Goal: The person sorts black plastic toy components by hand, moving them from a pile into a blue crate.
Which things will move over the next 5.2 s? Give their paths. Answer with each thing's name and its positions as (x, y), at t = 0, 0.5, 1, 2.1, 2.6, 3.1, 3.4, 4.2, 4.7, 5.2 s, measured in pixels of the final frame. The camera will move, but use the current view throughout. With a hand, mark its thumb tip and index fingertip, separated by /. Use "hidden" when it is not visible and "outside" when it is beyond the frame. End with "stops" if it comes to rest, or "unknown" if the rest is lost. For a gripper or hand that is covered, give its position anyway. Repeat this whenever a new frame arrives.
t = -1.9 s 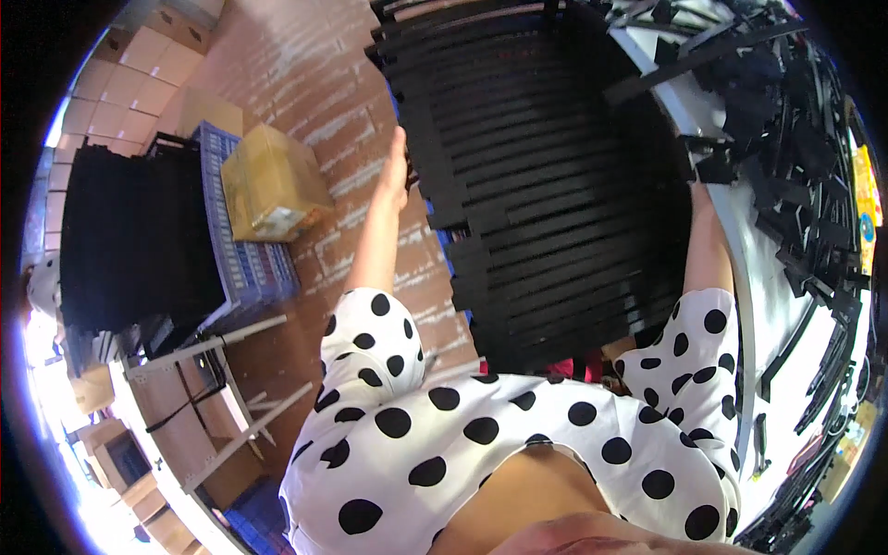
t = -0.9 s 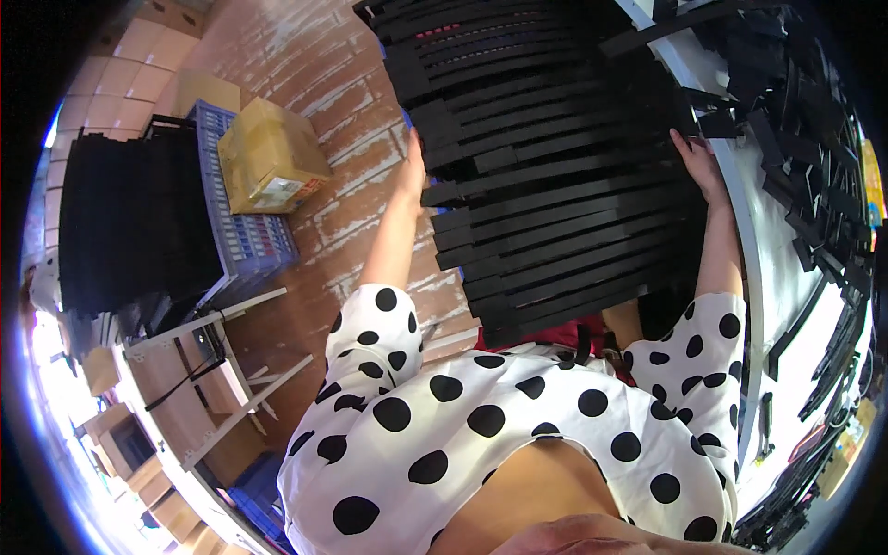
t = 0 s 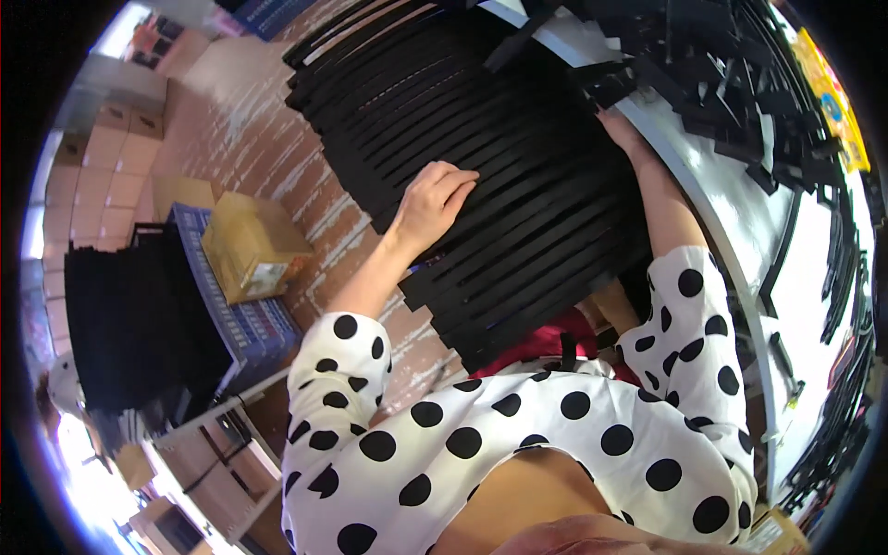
bunch of long black plastic strips: (493, 180) (504, 199) (492, 212) (502, 199) (474, 153) (489, 148) (497, 158) (493, 158) (490, 172) (490, 172)
left hand: (476, 183)/(475, 165) (457, 156)/(467, 145) (432, 162)/(481, 141) (440, 245)/(446, 214) (494, 287)/(489, 241) (487, 278)/(481, 233) (511, 220)/(473, 176) (472, 203)/(424, 168) (367, 265)/(377, 257) (412, 294)/(418, 288)
right hand: (604, 104)/(610, 85) (601, 113)/(613, 101) (569, 144)/(583, 132) (576, 281)/(597, 234) (532, 240)/(543, 195) (623, 324)/(630, 293) (635, 341)/(638, 330) (623, 340)/(623, 333) stops

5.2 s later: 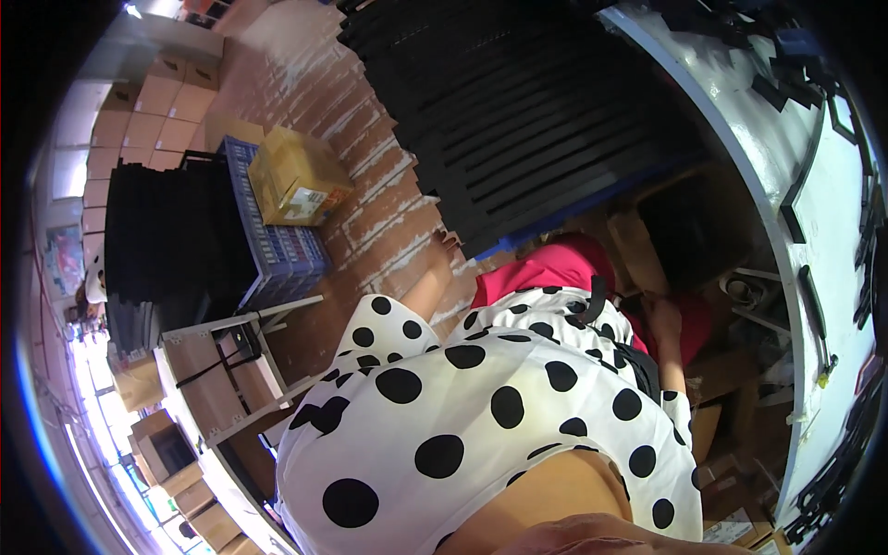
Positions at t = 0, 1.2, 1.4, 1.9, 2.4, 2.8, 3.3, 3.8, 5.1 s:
bunch of long black plastic strips: (513, 111) (509, 125) (527, 111) (544, 114) (533, 112) (549, 119) (540, 118) (562, 112) (557, 108)
left hand: (434, 231)/(441, 228) (481, 201)/(500, 190) (508, 186)/(526, 174) (417, 188)/(433, 187) (468, 126)/(495, 120) (460, 150)/(488, 142) (472, 151)/(495, 132) (473, 129)/(497, 116) (464, 97)/(493, 104)
right hand: (643, 298)/(646, 294) (672, 139)/(648, 125) (692, 125)/(673, 112) (692, 139)/(698, 146) (617, 127)/(650, 105) (569, 130)/(565, 91) (495, 172)/(480, 129) (517, 165)/(493, 130) (524, 100)/(523, 85)

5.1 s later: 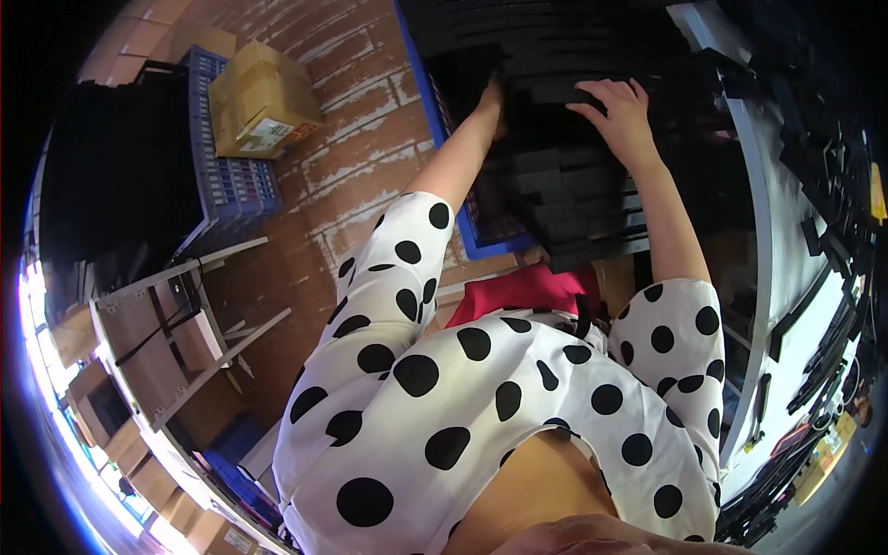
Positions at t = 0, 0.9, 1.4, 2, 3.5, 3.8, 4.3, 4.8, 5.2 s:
left hand: (499, 67)/(523, 82) (520, 108)/(527, 105) (412, 117)/(416, 116) (493, 51)/(502, 55) (477, 28)/(476, 8) (490, 10)/outside outside (600, 28)/(588, 14) (585, 16)/(600, 6)
right hand: (581, 108)/(585, 90) (540, 140)/(530, 100) (530, 143)/(536, 97) (545, 144)/(566, 99) (551, 144)/(565, 106) (554, 143)/(568, 105) (550, 147)/(565, 108) (550, 146)/(565, 107) (552, 140)/(566, 103)

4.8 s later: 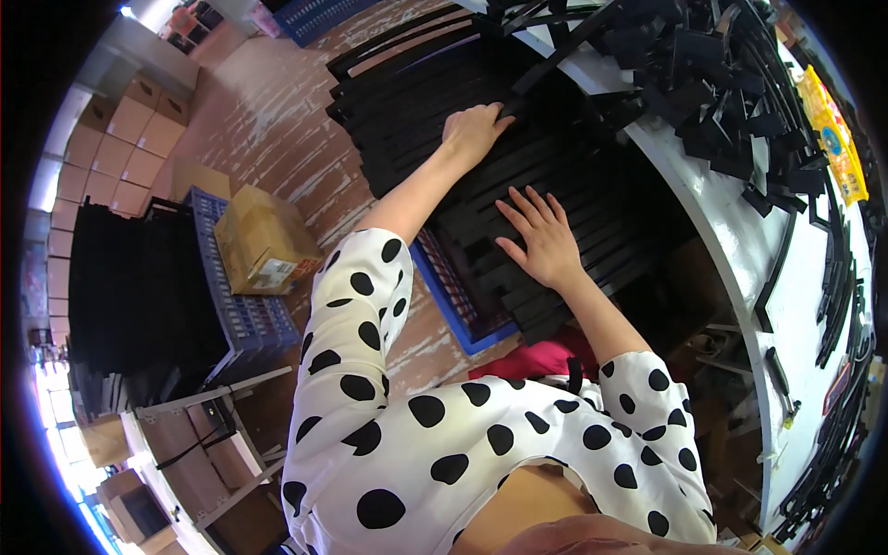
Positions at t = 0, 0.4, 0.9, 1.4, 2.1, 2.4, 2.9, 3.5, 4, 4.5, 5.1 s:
bunch of long black plastic strips: (534, 187) (540, 188) (516, 197) (511, 199) (514, 196) (508, 204) (524, 199) (529, 199) (533, 202) (537, 205) (535, 197)
left hand: (514, 117)/(503, 107) (499, 112)/(507, 97) (492, 107)/(497, 93) (473, 72)/(480, 60) (505, 115)/(515, 101) (508, 113)/(503, 89) (405, 194)/(421, 192) (448, 153)/(432, 156) (441, 180)/(455, 181) (382, 158)/(372, 159) (461, 151)/(468, 162)
right hand: (502, 239)/(505, 201) (501, 234)/(504, 198) (516, 130)/(499, 110) (511, 132)/(505, 124) (547, 122)/(543, 112) (535, 122)/(531, 102) (521, 128)/(519, 95) (487, 141)/(492, 92) (487, 145)/(489, 121) (484, 152)/(485, 130) (502, 147)/(500, 120)

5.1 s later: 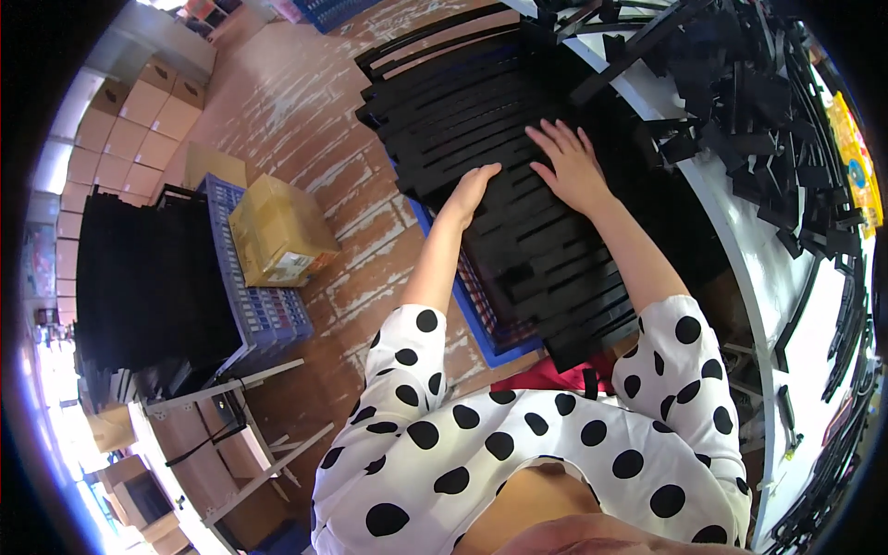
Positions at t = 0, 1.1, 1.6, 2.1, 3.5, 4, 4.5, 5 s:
bunch of long black plastic strips: (569, 215) (567, 210) (544, 198) (546, 196) (561, 207) (557, 191) (549, 193) hidden
left hand: (495, 162)/(501, 172) (456, 134)/(473, 151) (362, 127)/(381, 116) (393, 137)/(405, 132) (447, 110)/(464, 113) (419, 129)/(434, 137) (424, 102)/(443, 107) (354, 131)/(368, 128)
right hand: (538, 161)/(537, 132) (547, 151)/(543, 119) (522, 159)/(520, 126) (530, 158)/(528, 124) unknown

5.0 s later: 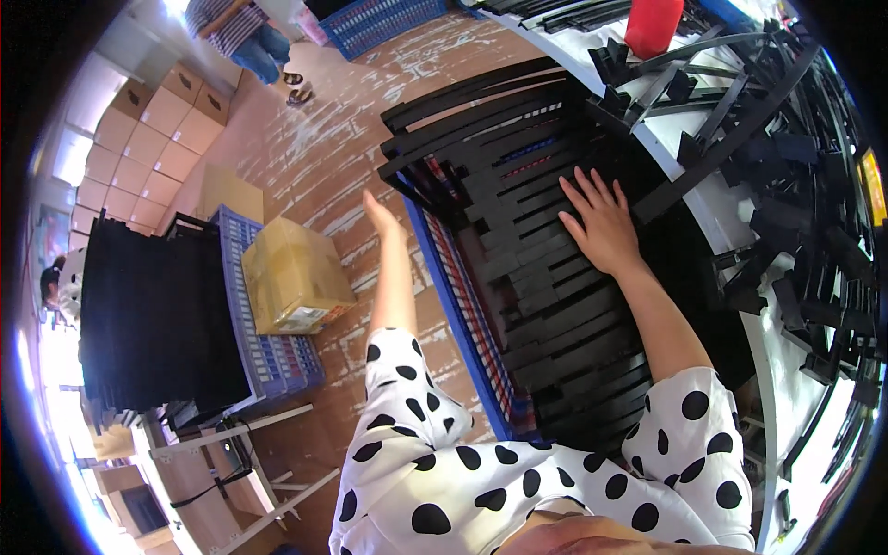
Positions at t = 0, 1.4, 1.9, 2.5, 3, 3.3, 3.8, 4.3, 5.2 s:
bunch of long black plastic strips: hidden (568, 274) (568, 271) (556, 267) (565, 259) (563, 263) (576, 273) (561, 253) (568, 263)
left hand: (364, 191)/(381, 185) (413, 109)/(380, 122) (402, 129)/(411, 129) (410, 124)/(418, 126) (412, 124)/(417, 129) (420, 136)/(428, 149) (409, 121)/(416, 135) (444, 106)/(459, 123) (428, 90)/(404, 77)

